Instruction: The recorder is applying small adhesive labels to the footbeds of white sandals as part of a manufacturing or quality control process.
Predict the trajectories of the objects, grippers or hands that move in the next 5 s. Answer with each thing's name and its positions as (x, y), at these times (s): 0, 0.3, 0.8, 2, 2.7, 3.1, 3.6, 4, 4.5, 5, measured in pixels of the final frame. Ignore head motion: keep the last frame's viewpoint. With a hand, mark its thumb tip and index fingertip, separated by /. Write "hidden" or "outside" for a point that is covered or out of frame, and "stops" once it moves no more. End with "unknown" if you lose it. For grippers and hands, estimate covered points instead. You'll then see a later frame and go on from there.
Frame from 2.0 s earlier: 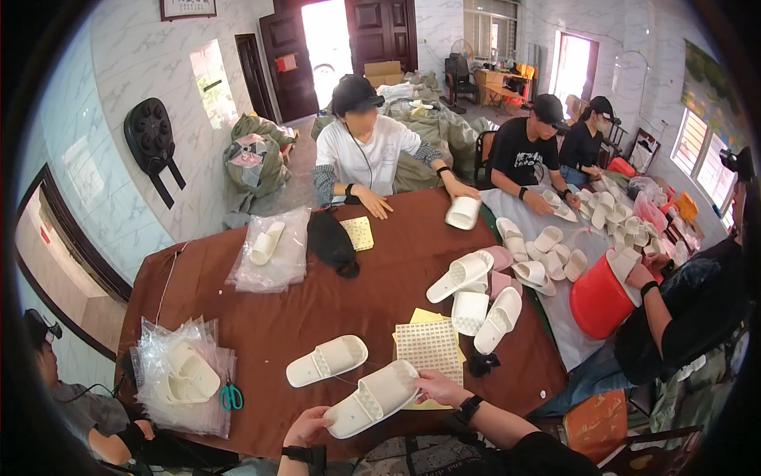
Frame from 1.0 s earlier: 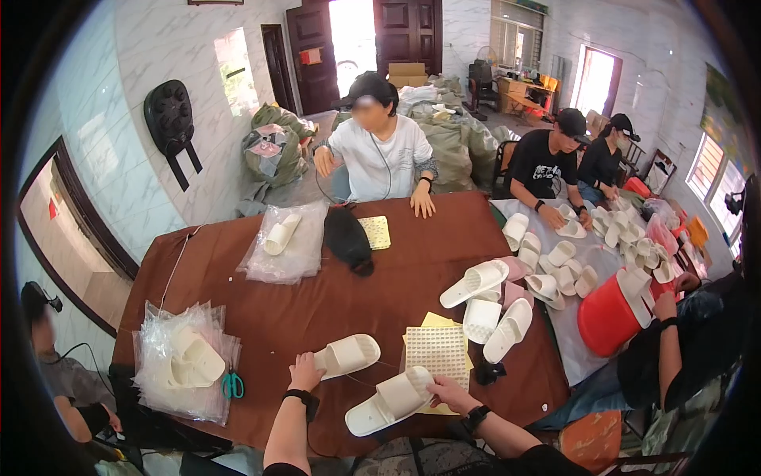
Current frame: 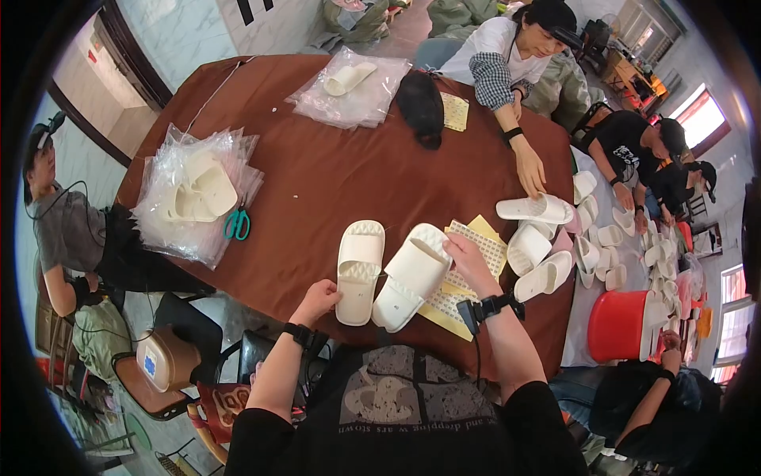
left hand: (342, 296)/(339, 293) (349, 307)/(341, 297) (351, 303)/(346, 297) (365, 292)/(364, 290) (365, 294)/(365, 292) (365, 295)/(364, 292) (349, 292)/(348, 290) (350, 292)/(348, 289) (346, 290)/(347, 285) (351, 295)/(349, 286)
right hand: (446, 243)/(439, 239) (438, 243)/(435, 231) (418, 296)/(415, 288) stops

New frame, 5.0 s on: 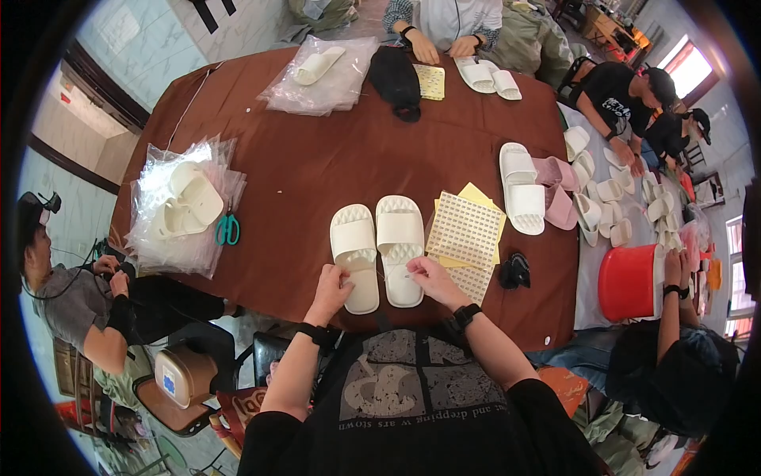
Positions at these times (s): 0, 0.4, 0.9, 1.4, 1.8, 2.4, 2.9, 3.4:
white slide sandal: (401, 251) (401, 251) (401, 251) (401, 251) (401, 250) (401, 256) (395, 264) (398, 268)
right hand: (413, 276)/(410, 268) (413, 276)/(410, 268) (413, 275)/(409, 268) (428, 253)/(424, 250) (409, 229)/(407, 212) (397, 246)/(401, 219) (390, 255)/(392, 229) (394, 255)/(396, 232)

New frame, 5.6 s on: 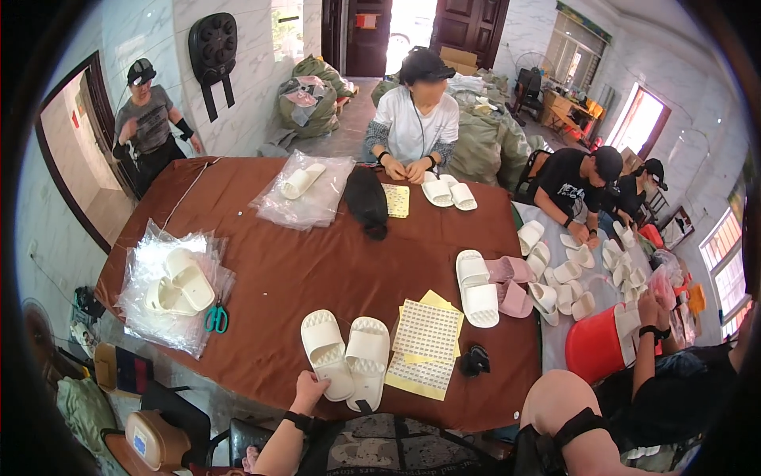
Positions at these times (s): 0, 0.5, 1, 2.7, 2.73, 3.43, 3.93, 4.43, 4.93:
left hand: (327, 382)/(315, 382) (328, 382)/(318, 381) (324, 382)/(313, 380) (319, 383)/(311, 383) (318, 383)/(309, 383) (317, 382)/(310, 380) (316, 379)/(309, 379) (320, 377)/(312, 377) (278, 349)/(281, 354)

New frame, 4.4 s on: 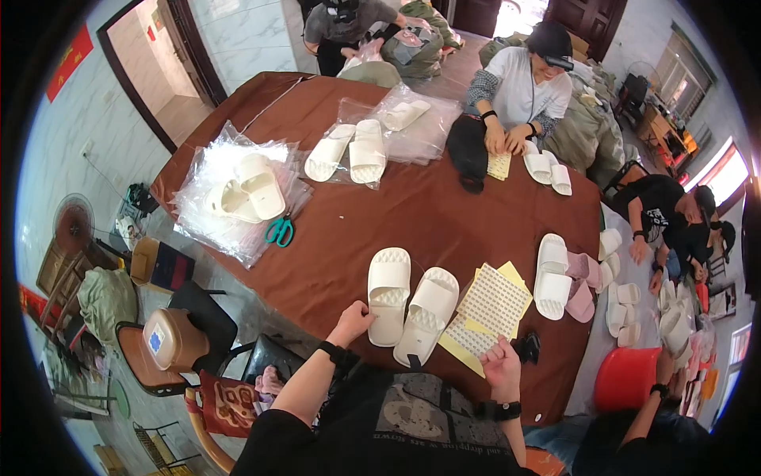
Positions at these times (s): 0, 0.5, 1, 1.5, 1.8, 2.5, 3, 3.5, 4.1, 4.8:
clear plastic bag of white sandals: hidden hidden (324, 213) (322, 235) (319, 238) (433, 263) (454, 276) (453, 272) (473, 253) (522, 279)
left hand: (374, 315)/(365, 313) (341, 275)/(343, 281) (340, 234)/(341, 239) (308, 245)/(301, 239) (302, 252)/(296, 249) (403, 260)/(403, 263) (408, 310)/(408, 270) (382, 287)/(388, 273) (398, 227)/(406, 230) (406, 242)/(406, 231)
right hand: (502, 338)/(503, 343) (504, 336)/(505, 345) (499, 339)/(499, 344) (499, 337)/(499, 339) (498, 328)/(499, 333) (463, 319)/(483, 286) (463, 326)/(467, 313) (469, 319)/(471, 306) (512, 295)/(505, 282) (574, 318)/(577, 298)

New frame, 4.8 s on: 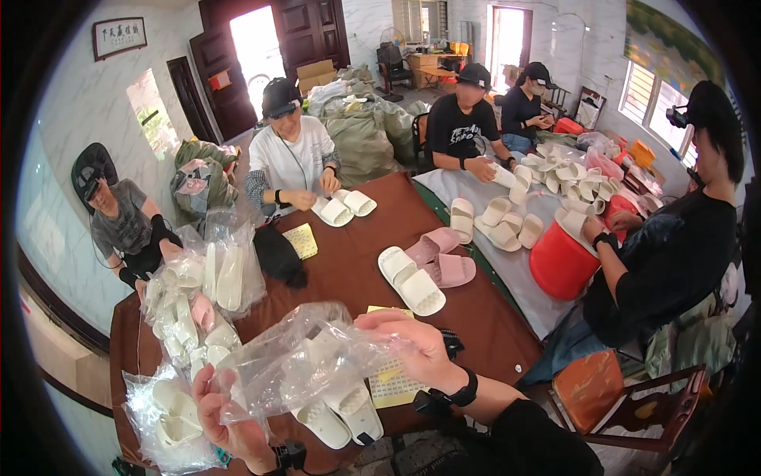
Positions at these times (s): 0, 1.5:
left hand: (225, 404)/(225, 395) (277, 432)/(263, 399)
right hand: (384, 340)/(366, 330) (384, 334)/(379, 308)

